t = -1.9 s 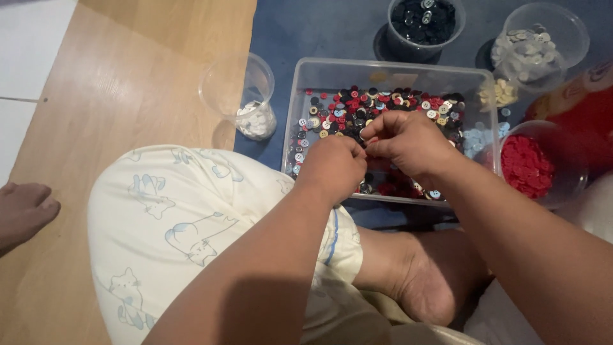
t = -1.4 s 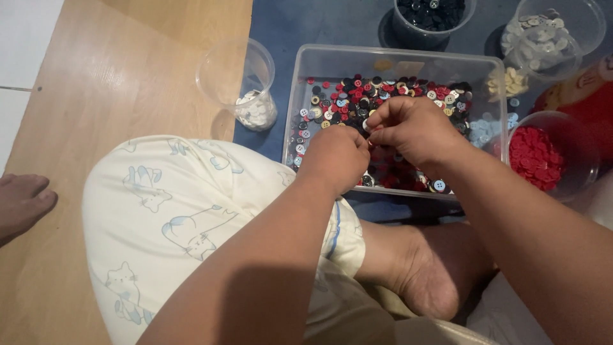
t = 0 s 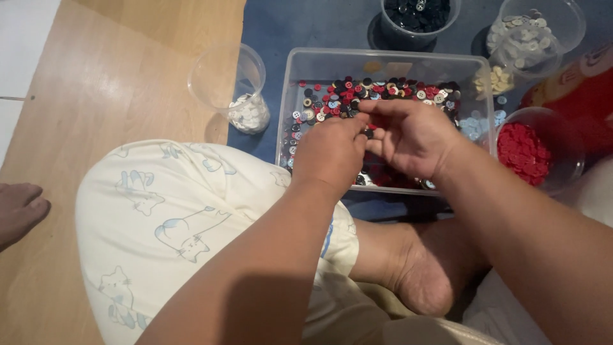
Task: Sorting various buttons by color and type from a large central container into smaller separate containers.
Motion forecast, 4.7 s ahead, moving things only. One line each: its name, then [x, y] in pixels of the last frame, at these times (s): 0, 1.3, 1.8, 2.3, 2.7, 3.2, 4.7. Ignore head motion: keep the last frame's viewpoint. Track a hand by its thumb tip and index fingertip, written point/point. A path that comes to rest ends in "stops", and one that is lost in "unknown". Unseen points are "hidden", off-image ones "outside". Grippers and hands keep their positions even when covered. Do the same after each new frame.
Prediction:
left hand: [358, 136]/[363, 132] [358, 144]/[359, 143] [369, 136]/[379, 113] [371, 137]/[363, 109] [371, 142]/[366, 126] [363, 162]/[362, 148] [346, 133]/[351, 139]
right hand: [380, 103]/[360, 101] [497, 125]/[491, 117] [475, 116]/[478, 104] [395, 138]/[397, 138] [429, 56]/[437, 47] [403, 137]/[384, 100] [375, 127]/[377, 122]

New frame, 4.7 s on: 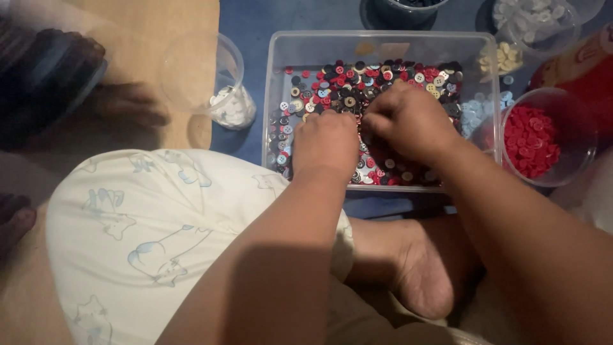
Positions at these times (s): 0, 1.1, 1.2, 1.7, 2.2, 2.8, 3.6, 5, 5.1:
dark button: hidden [362, 125] [365, 125] outside hidden hidden hidden hidden hidden
left hand: [337, 130]/[342, 135] [352, 126]/[362, 122] [358, 130]/[364, 120] [352, 135]/[356, 126] [347, 146]/[348, 135] [342, 159]/[345, 157] [354, 143]/[356, 140] [354, 131]/[352, 118] [349, 133]/[348, 120]
right hand: [367, 122]/[369, 116] [371, 123]/[361, 122] [376, 125]/[367, 120] outside [372, 156]/[371, 113] [382, 159]/[369, 152] [364, 152]/[361, 142] [373, 132]/[364, 133] [374, 138]/[371, 136]

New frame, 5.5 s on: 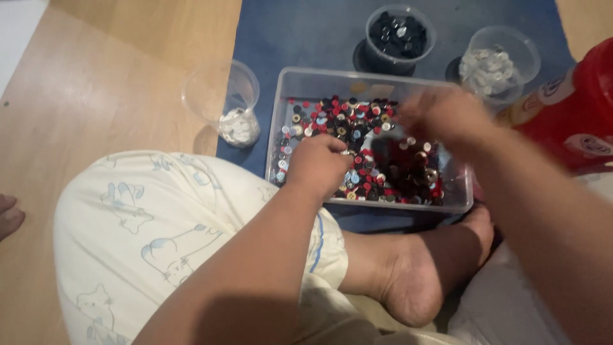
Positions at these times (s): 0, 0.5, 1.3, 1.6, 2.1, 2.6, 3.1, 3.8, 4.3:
left hand: [349, 164]/[343, 151] [341, 160]/[342, 153] [338, 177]/[343, 173] [350, 162]/[352, 167] [353, 151]/[353, 157] [349, 167]/[351, 174] [339, 158]/[351, 152] [352, 172]/[350, 166] [353, 142]/[354, 150]
right hand: [396, 115]/[399, 118] [402, 135]/[401, 125] [382, 159]/[376, 155] [372, 166]/[365, 153] [374, 166]/[371, 157] [377, 160]/[371, 154] [382, 148]/[385, 140] [381, 139]/[390, 146] [395, 129]/[393, 136]

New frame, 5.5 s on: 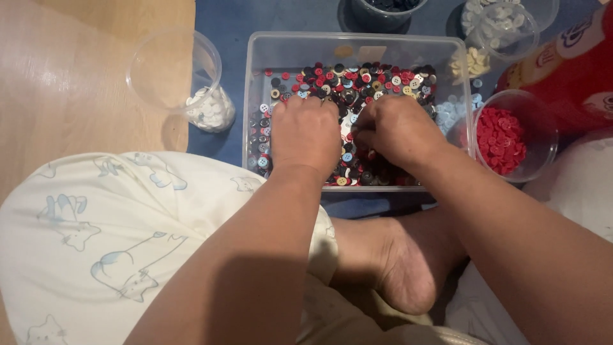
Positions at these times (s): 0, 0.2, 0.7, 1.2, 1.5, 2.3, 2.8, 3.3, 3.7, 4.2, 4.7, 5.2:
bunch of dark buttons: hidden hidden hidden hidden hidden hidden hidden hidden [360, 111] [363, 122] [354, 126] [355, 114]
left hand: [324, 118]/[325, 120] [339, 124]/[341, 126] [348, 128]/[353, 120] [343, 129]/[348, 126] [347, 132]/[350, 129] [328, 134]/[334, 140] [320, 138]/[321, 141] [322, 135]/[325, 138] [348, 123]/[345, 114] [336, 116]/[339, 120] [344, 130]/[346, 125] [335, 126]/[337, 127]
right hand: [362, 141]/[359, 130] [368, 138]/[364, 128] [363, 119]/[362, 113] [364, 113]/[356, 116] [360, 124]/[361, 119] [414, 26]/[415, 20] [387, 83]/[384, 75] [383, 96]/[379, 96] [370, 104]/[364, 110] [376, 122]/[355, 108] [351, 132]/[352, 122] [369, 90]/[372, 69]

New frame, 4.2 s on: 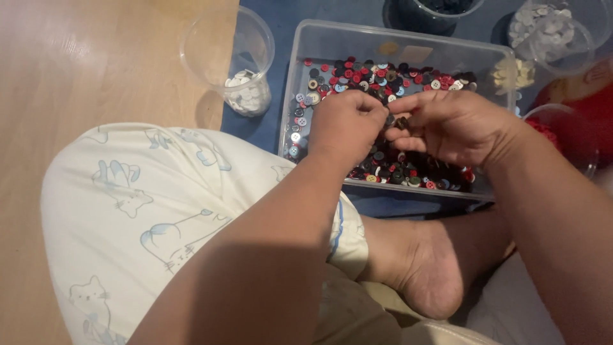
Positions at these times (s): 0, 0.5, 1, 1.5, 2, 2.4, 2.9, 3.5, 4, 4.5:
bunch of dark buttons: [401, 123] [392, 127] [394, 114] [397, 102] [394, 107] [380, 111] [404, 99] [433, 84] hidden hidden
left hand: [377, 114]/[379, 119] [383, 129]/[384, 125] [374, 124]/[374, 125] [376, 112]/[373, 105] [377, 100]/[374, 98] [373, 108]/[372, 106] [386, 124]/[388, 115] [385, 107]/[375, 106] [364, 117]/[367, 118] [355, 132]/[353, 124]
right hand: [416, 124]/[395, 108] [388, 132]/[389, 122] [408, 91]/[414, 71] [397, 91]/[397, 94] [403, 98]/[407, 99] [387, 112]/[383, 104] [394, 113]/[373, 109] [443, 78]/[438, 63] outside [408, 99]/[407, 86]

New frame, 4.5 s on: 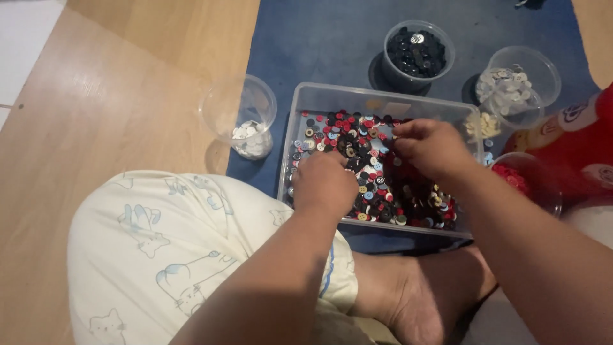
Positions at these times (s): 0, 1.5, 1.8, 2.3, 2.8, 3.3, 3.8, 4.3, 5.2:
bunch of black buttons: hidden hidden [369, 169] [374, 169] [378, 168] [382, 165] [388, 168] [400, 163] [406, 162]
left hand: [347, 174]/[345, 166] [336, 182]/[344, 177] [337, 180]/[346, 173] [348, 172]/[347, 169] [347, 162]/[343, 169] [359, 167]/[354, 171] [354, 165]/[351, 169] [363, 179]/[362, 182] [378, 171]/[380, 169]
right hand: [395, 145]/[394, 132] [377, 168]/[379, 163] [375, 176]/[371, 170] [363, 187]/[363, 180] [385, 162]/[387, 161] [386, 168]/[387, 159] [393, 168]/[395, 159] [402, 150]/[401, 150] [409, 151]/[404, 149]

